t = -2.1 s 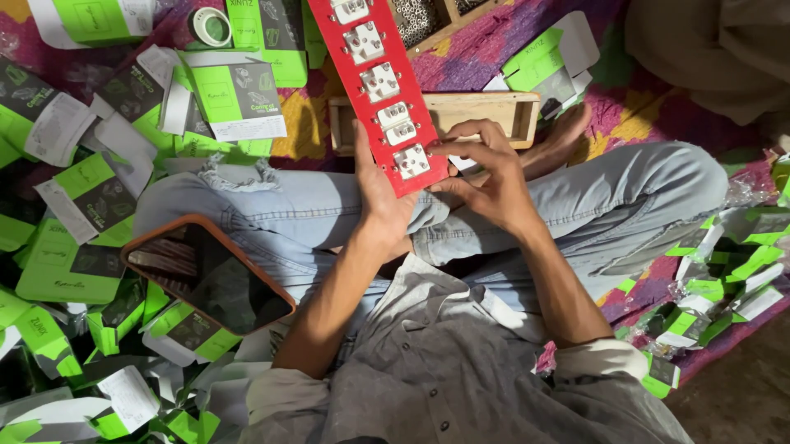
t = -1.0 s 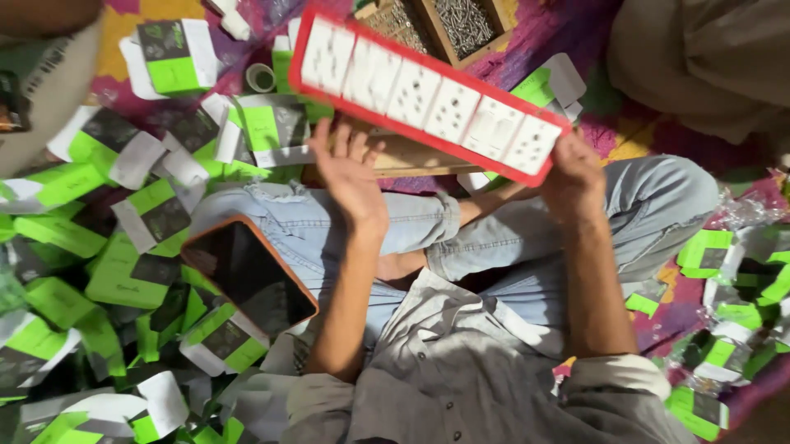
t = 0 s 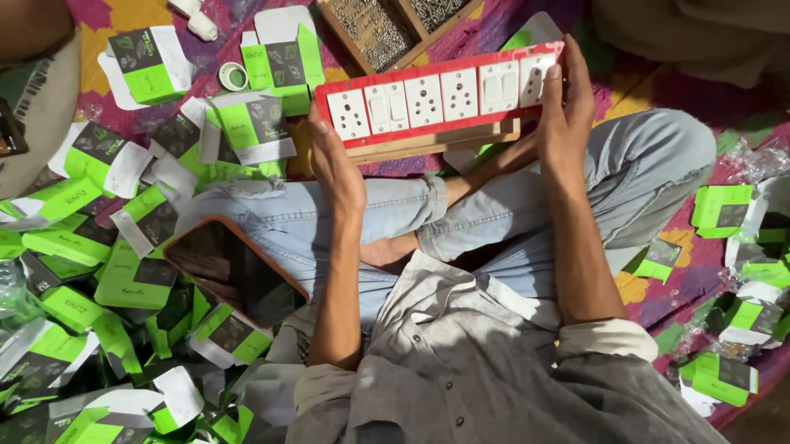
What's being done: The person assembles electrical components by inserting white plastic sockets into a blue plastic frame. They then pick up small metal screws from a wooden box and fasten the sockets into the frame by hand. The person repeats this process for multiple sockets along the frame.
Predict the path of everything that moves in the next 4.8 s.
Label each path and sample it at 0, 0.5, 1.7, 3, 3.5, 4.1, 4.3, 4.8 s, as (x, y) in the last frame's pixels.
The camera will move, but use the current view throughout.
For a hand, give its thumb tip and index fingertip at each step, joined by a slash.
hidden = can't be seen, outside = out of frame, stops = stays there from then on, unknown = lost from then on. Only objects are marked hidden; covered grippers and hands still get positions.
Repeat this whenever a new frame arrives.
red switchboard panel with white sockets: (441, 99) (420, 130) outside outside hidden hidden hidden hidden
long wooden switchboard box: (432, 143) (419, 144) outside outside hidden hidden hidden hidden
left hand: (318, 125)/(317, 95) (346, 120)/(298, 115) (319, 113)/(305, 103) (391, 112)/(386, 115) (418, 167)/(400, 149) (426, 171)/(409, 146) (425, 167)/(408, 147) (423, 138)/(400, 128)
right hand: (555, 69)/(565, 38) (500, 107)/(524, 78) outside (468, 57)/(449, 39) (432, 165)/(428, 126) (427, 185)/(416, 140) (428, 177)/(422, 138) outside

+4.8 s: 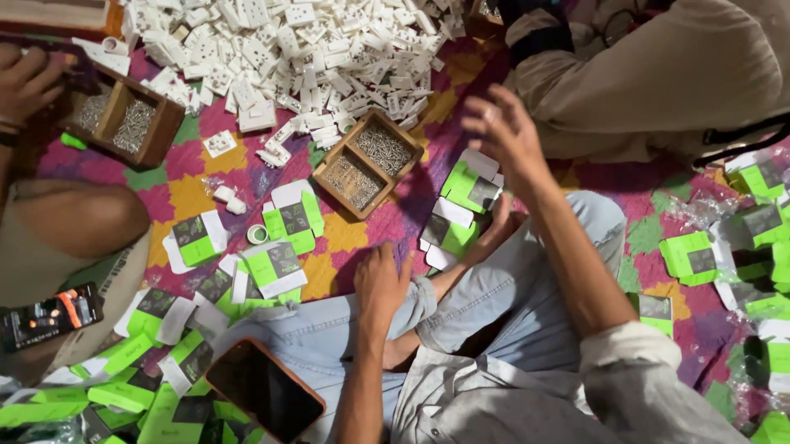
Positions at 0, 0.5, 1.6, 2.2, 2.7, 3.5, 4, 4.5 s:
blue plastic frame: hidden (397, 45) (425, 234) (423, 233) (419, 230) (421, 235) (440, 244) (428, 237)
long wooden switchboard box: hidden (406, 66) (430, 240) (424, 239) (416, 235) stops
left hand: (412, 254)/(393, 250) (397, 242)/(383, 243) (351, 242)/(339, 240) (345, 242)/(343, 236) (356, 238)/(342, 234) (373, 246)/(386, 242) (392, 265)/(395, 260) (390, 254)/(397, 249)
right hand: (487, 114)/(491, 89) (426, 10)/(437, 21) (462, 214)/(472, 209) (411, 246)/(424, 217) (419, 227)/(432, 218) (393, 143)/(394, 122) unknown

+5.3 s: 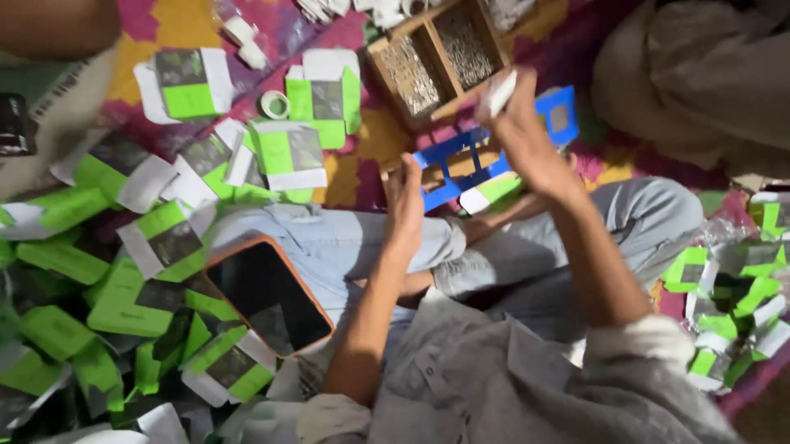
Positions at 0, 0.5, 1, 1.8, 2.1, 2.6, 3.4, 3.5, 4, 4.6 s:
blue plastic frame: (488, 150) (495, 159) (506, 157) (513, 171) (512, 172) (522, 180) (515, 178) (514, 177) (523, 178) (540, 177)
white plastic socket: (499, 95) (459, 201) (446, 213) (446, 199) (446, 201) (451, 204) (451, 209) (451, 208) (458, 210) (444, 186)
left hand: (407, 160)/(404, 160) (405, 182)/(423, 191) (408, 199)/(430, 213) (459, 193)/(453, 171) (466, 205)/(453, 175) (471, 211)/(462, 179) (467, 217)/(456, 182) (466, 216)/(454, 181) (473, 219)/(465, 183) (468, 197)/(423, 150)
right hand: (477, 110)/(495, 75) (458, 211)/(465, 201) (459, 215)/(464, 222) (496, 70)/(494, 62) unknown

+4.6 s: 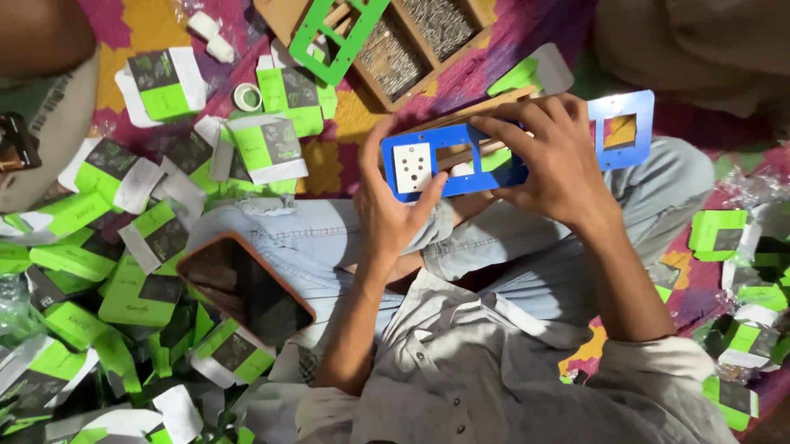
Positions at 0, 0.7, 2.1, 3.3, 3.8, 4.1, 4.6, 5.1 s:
blue plastic frame: (516, 148) (580, 163) (230, 81) (311, 85) (325, 87) (327, 88) (311, 88) (310, 90)
white plastic socket: (412, 166) (452, 165) (354, 168) (383, 168) (386, 171) (386, 171) (380, 169) (379, 170)
left hand: (441, 176)/(386, 131) (480, 201)/(450, 146) (294, 183)/(360, 136) (327, 166)/(358, 133) (332, 168)/(355, 136) (333, 167)/(357, 135) (322, 165)/(359, 132) (321, 165)/(356, 132)
right hand: (491, 194)/(478, 118) (523, 201)/(523, 125) (401, 72)/(396, 70) (417, 169)/(416, 157) (412, 170)/(410, 157) (412, 168)/(409, 155) (413, 183)/(410, 161) (411, 188)/(407, 159)

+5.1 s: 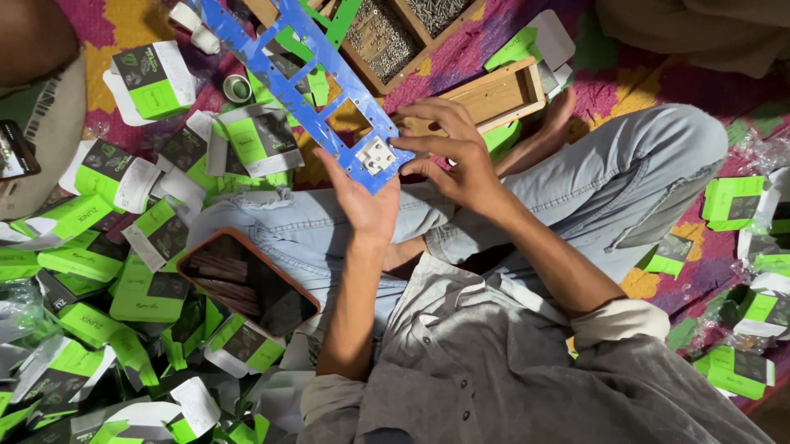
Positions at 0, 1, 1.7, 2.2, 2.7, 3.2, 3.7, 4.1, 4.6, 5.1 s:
blue plastic frame: (300, 76) (298, 75) (296, 74) (294, 72) (295, 73) (324, 84) (354, 51) (339, 63) (298, 45) (294, 55)
white plastic socket: (375, 155) (374, 154) (374, 154) (373, 154) (374, 155) (382, 146) (395, 149) (397, 159) (382, 157) (381, 156)
left hand: (316, 154)/(350, 118) (315, 154)/(353, 118) (316, 154)/(353, 118) (314, 154)/(353, 117) (315, 155)/(355, 114) (384, 172)/(362, 137) (403, 151)/(391, 121) (404, 152)/(388, 123) (388, 146)/(370, 120) (385, 145)/(368, 122)
right hand: (408, 173)/(402, 144) (409, 169)/(402, 139) (404, 169)/(403, 138) (405, 169)/(403, 141) (403, 168)/(403, 138) (410, 183)/(400, 120) (417, 158)/(405, 131) (406, 179)/(407, 127) (457, 35)/(455, 24) (448, 3)/outside

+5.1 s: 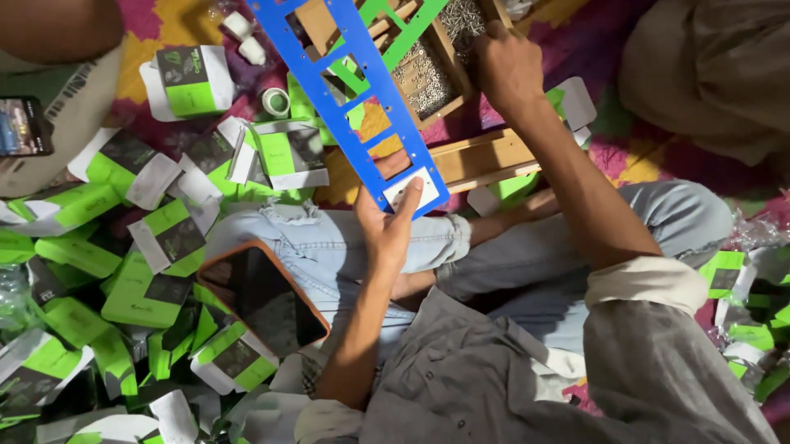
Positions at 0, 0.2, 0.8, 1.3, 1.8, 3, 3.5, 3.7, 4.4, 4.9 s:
blue plastic frame: (344, 84) (347, 88) (350, 80) (353, 77) (353, 78) (363, 78) (411, 157) (427, 194) (416, 245) (431, 255)
white plastic socket: (411, 191) (412, 192) (413, 191) (413, 190) (413, 188) (419, 188) (508, 199) (539, 222) (380, 156) (414, 175)
left hand: (418, 181)/(403, 156) (419, 182)/(402, 157) (420, 180)/(405, 155) (421, 178)/(406, 153) (421, 177)/(406, 152) (428, 181)/(405, 150) (488, 229)/(517, 177) (511, 258)/(551, 207) (346, 177)/(397, 154) (382, 193)/(430, 176)
right hand: (484, 56)/(480, 51) (488, 57)/(477, 46) (478, 53)/(479, 42) (474, 58)/(468, 54) (473, 99)/(472, 98) (448, 182)/(446, 171) (533, 162)/(518, 156) (554, 181)/(540, 174) (490, 142)/(489, 131) (435, 86)/(419, 79)

